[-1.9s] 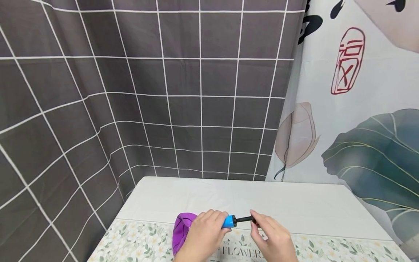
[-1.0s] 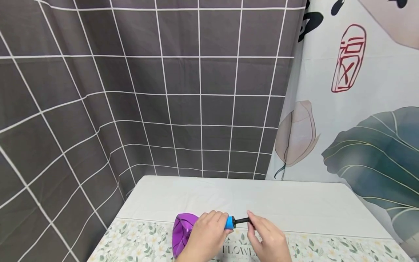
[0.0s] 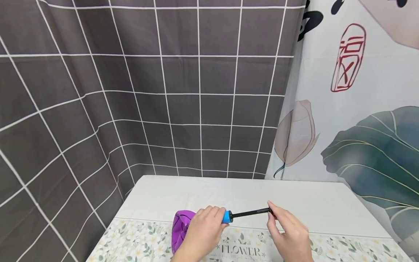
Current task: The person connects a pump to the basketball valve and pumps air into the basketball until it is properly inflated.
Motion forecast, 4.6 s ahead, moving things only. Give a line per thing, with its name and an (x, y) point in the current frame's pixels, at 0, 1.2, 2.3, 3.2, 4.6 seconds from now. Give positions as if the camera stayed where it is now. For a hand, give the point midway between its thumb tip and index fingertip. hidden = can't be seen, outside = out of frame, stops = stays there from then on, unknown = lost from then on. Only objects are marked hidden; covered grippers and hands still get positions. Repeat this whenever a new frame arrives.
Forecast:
blue and black hand pump: (227, 217) (226, 218) (225, 220) (233, 226) (231, 219)
left hand: (229, 218) (228, 219) (227, 221) (236, 228) (233, 222)
right hand: (273, 210) (274, 212) (270, 214) (250, 225) (258, 217)

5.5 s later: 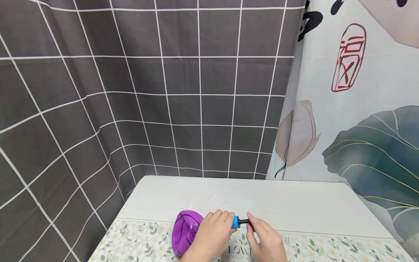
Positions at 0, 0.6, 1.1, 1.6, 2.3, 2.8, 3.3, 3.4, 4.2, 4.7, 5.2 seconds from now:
blue and black hand pump: (234, 222) (227, 217) (232, 220) (230, 219) (232, 220) (230, 219) (225, 217) (227, 219) (229, 221) (230, 222) (237, 224)
right hand: (251, 219) (274, 211) (257, 216) (263, 215) (258, 216) (262, 216) (272, 212) (269, 213) (269, 217) (269, 215) (253, 224)

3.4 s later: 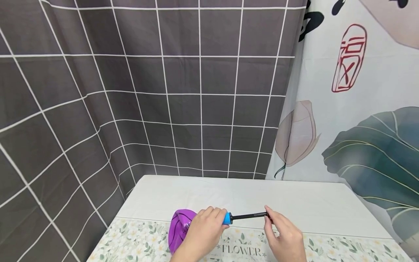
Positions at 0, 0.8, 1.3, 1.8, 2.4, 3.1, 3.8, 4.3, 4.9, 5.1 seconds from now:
blue and black hand pump: (227, 218) (229, 221) (230, 221) (237, 224) (227, 219) (237, 225) (229, 220) (238, 225) (230, 219) (231, 219)
left hand: (230, 220) (232, 224) (232, 223) (239, 228) (229, 222) (240, 229) (232, 221) (240, 226) (232, 221) (232, 220)
right hand: (269, 213) (269, 217) (269, 215) (253, 224) (275, 214) (253, 225) (275, 216) (253, 224) (275, 215) (278, 214)

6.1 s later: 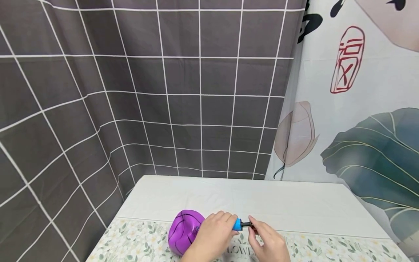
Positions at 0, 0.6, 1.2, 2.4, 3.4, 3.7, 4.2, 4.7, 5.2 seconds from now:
blue and black hand pump: (237, 225) (231, 222) (235, 223) (228, 219) (236, 224) (236, 222) (229, 219) (233, 224) (238, 226)
left hand: (240, 227) (234, 224) (236, 225) (230, 220) (238, 226) (238, 224) (231, 221) (235, 226) (240, 229)
right hand: (253, 224) (275, 219) (265, 221) (276, 215) (252, 222) (263, 218) (278, 215) (261, 223) (254, 225)

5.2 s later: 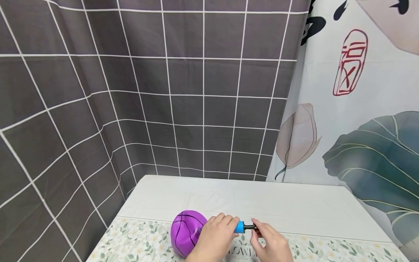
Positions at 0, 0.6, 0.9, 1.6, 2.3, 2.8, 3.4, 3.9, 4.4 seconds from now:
blue and black hand pump: (240, 227) (232, 221) (231, 219) (238, 222) (235, 215) (237, 216) (242, 219) (238, 215) (236, 215)
left hand: (241, 230) (234, 222) (233, 220) (241, 223) (235, 216) (238, 215) (243, 219) (237, 216) (236, 216)
right hand: (256, 226) (281, 218) (278, 217) (253, 220) (280, 210) (278, 213) (259, 216) (283, 212) (280, 213)

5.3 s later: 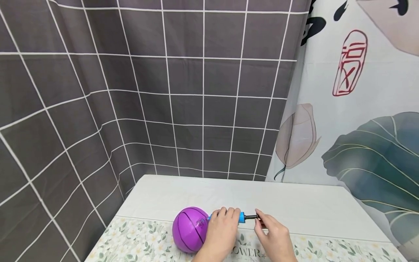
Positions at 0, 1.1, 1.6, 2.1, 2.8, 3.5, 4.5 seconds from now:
right hand: (260, 216) (271, 216) (254, 217) (272, 212) (268, 215) (260, 217) (274, 218)

